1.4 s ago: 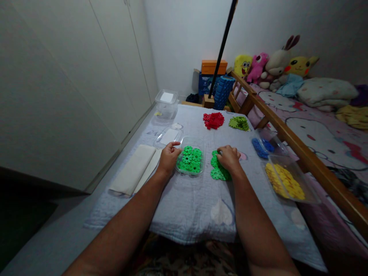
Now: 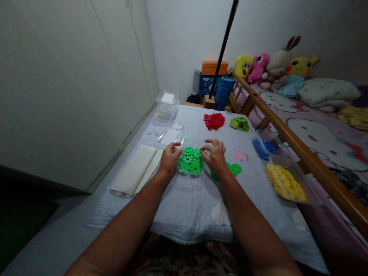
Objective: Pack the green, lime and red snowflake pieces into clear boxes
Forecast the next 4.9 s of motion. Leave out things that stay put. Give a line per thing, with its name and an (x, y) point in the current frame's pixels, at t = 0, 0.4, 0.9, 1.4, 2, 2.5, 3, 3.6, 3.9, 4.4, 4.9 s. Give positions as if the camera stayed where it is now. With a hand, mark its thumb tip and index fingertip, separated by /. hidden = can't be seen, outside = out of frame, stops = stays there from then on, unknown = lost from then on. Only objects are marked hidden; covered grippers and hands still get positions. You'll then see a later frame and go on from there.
pile of green snowflake pieces: (232, 169) (232, 169) (232, 169) (232, 169) (232, 169) (232, 169) (219, 167) (216, 159) (217, 161) stops
green snowflake piece: hidden hidden (215, 161) (208, 159) (197, 157) hidden hidden hidden hidden hidden hidden
green snowflake piece: hidden hidden hidden hidden hidden hidden hidden hidden hidden (217, 147) (188, 161)
right hand: (202, 151)/(199, 151) (218, 150)/(215, 149) (216, 161)/(216, 159) unknown

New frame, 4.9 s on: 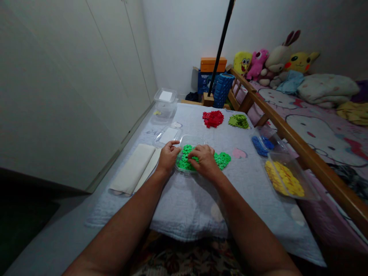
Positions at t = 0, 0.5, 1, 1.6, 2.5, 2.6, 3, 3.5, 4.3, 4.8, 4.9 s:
green snowflake piece: hidden hidden (221, 158) (214, 147) hidden hidden hidden hidden hidden hidden hidden
green snowflake piece: hidden hidden hidden hidden hidden hidden (222, 159) (219, 159) (217, 153) (195, 150) (193, 153)
right hand: (190, 159)/(187, 160) (211, 148)/(208, 147) (220, 161)/(220, 157) (217, 148)/(218, 148) (211, 147)/(209, 146) (219, 148)/(218, 147) (219, 166)/(220, 158) (220, 159)/(220, 159) (219, 153)/(219, 153) (198, 153)/(196, 154) (196, 155)/(193, 155)

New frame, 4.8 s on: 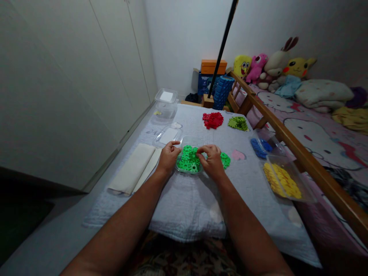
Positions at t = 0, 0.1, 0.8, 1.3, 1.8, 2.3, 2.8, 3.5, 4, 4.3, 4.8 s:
green snowflake piece: hidden hidden (223, 155) (223, 155) (206, 148) (195, 151) (195, 151) hidden hidden hidden hidden
green snowflake piece: hidden hidden hidden hidden hidden hidden hidden (217, 157) (212, 152) (209, 145) (194, 147)
right hand: (199, 154)/(196, 154) (196, 156)/(193, 156) (225, 151)/(225, 148) (223, 155)/(225, 153) (211, 147)/(210, 148) (199, 149)/(196, 149) (200, 148)/(196, 146) (213, 159)/(214, 154) (215, 152)/(211, 152) (212, 146)/(212, 145) (199, 148)/(197, 148)

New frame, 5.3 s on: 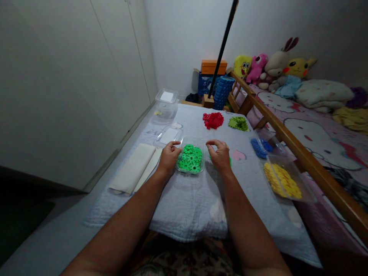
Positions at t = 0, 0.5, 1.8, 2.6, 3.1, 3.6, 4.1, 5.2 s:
green snowflake piece: hidden (213, 157) (193, 156) hidden hidden hidden hidden hidden
green snowflake piece: hidden hidden hidden hidden (219, 159) (219, 161) (216, 159) (191, 157)
right hand: (208, 145)/(205, 145) (215, 157)/(216, 156) (196, 157)/(194, 157) (216, 156)/(214, 153) (217, 162)/(217, 157) (218, 167)/(216, 159) (217, 158)/(216, 158) (193, 159)/(190, 157)

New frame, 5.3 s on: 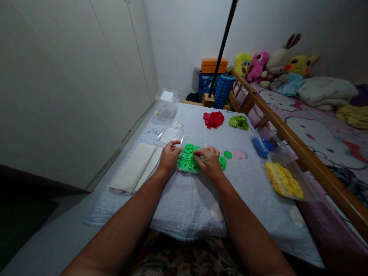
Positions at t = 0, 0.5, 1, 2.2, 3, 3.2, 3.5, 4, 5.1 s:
green snowflake piece: hidden hidden (219, 159) (198, 151) hidden hidden hidden hidden hidden
green snowflake piece: hidden hidden hidden hidden (219, 160) (219, 159) (219, 158) (217, 155) (190, 156)
right hand: (194, 157)/(191, 156) (216, 151)/(214, 152) (220, 164)/(218, 159) (201, 149)/(199, 149) (219, 155)/(219, 153) (218, 162)/(219, 158) (219, 159)/(218, 156) (217, 152)/(220, 154) (194, 155)/(190, 155)

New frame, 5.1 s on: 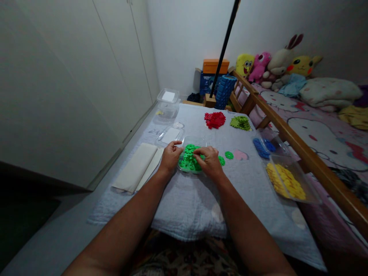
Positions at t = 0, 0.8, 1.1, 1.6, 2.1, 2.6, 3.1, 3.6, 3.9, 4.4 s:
green snowflake piece: (221, 159) (217, 159) (218, 156) (219, 151) (199, 154) (198, 152) hidden hidden hidden hidden
green snowflake piece: hidden hidden hidden (219, 164) (219, 164) (219, 163) (219, 163) (218, 161) (203, 154) (193, 152)
right hand: (195, 155)/(192, 155) (215, 162)/(215, 158) (217, 159)/(214, 155) (220, 152)/(217, 150) (203, 153)/(203, 154) (203, 152)/(201, 153) (218, 158)/(218, 156) (218, 158)/(219, 158) (207, 151)/(207, 152) (196, 154)/(193, 153)

